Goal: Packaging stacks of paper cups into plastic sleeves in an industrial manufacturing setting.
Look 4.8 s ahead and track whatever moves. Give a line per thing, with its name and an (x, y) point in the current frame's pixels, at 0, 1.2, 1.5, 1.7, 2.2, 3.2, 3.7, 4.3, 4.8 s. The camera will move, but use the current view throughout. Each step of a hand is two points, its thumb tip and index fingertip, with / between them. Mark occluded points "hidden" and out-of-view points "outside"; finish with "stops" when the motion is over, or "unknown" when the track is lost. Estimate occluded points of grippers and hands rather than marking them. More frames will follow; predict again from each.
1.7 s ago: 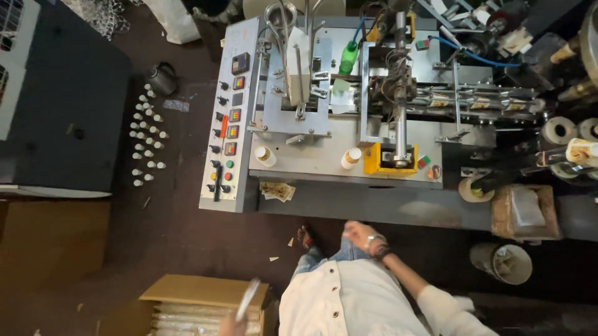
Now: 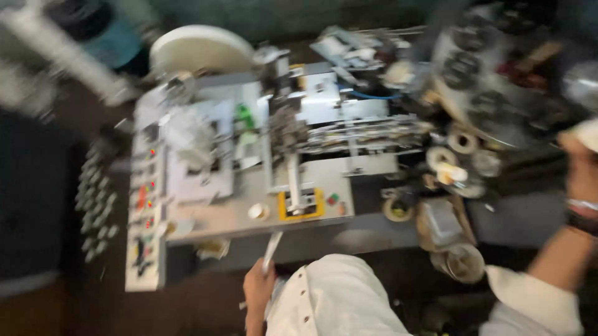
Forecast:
clear plastic sleeve: (271, 252) (215, 276) (206, 286) (202, 292) (167, 328) (165, 316) (171, 320) outside (167, 312)
stack of printed paper cups: hidden (217, 288) (220, 293) (210, 297) (245, 235) (185, 296) (202, 274) (206, 234) (173, 246)
stack of printed paper cups: (257, 212) (257, 212) (257, 212) (257, 212) (257, 212) (187, 325) (200, 315) (172, 327) (197, 304)
left hand: (272, 262)/(270, 266) (222, 279)/(236, 281) (216, 293)/(230, 294) (212, 301)/(226, 300) (175, 323)/(186, 314) (164, 320)/(185, 320) (174, 318)/(185, 314) (146, 334)/(162, 327) (168, 314)/(183, 304)

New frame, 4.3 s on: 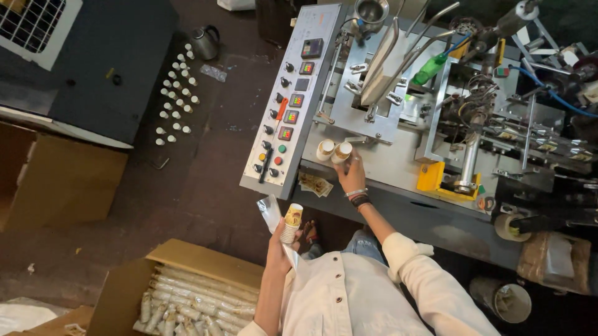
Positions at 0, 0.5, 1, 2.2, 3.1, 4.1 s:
clear plastic sleeve: (275, 222) (306, 209) (287, 227) (331, 218) (358, 234) (339, 242)
stack of printed paper cups: (292, 224) (320, 214) (301, 227) (322, 227) (343, 242) (326, 223)
short stack of printed paper cups: hidden (346, 182) hidden (424, 179) stops
left hand: (281, 220)/(293, 220) (312, 212)/(321, 208) (290, 220)/(308, 221) (332, 227)/(332, 227) (350, 249)/(349, 250) (337, 230)/(339, 231)
right hand: (335, 165)/(349, 151) (345, 187)/(351, 171) (343, 176)/(362, 155) (374, 206)/(381, 193) (383, 220)/(382, 219) (363, 221)/(357, 228)

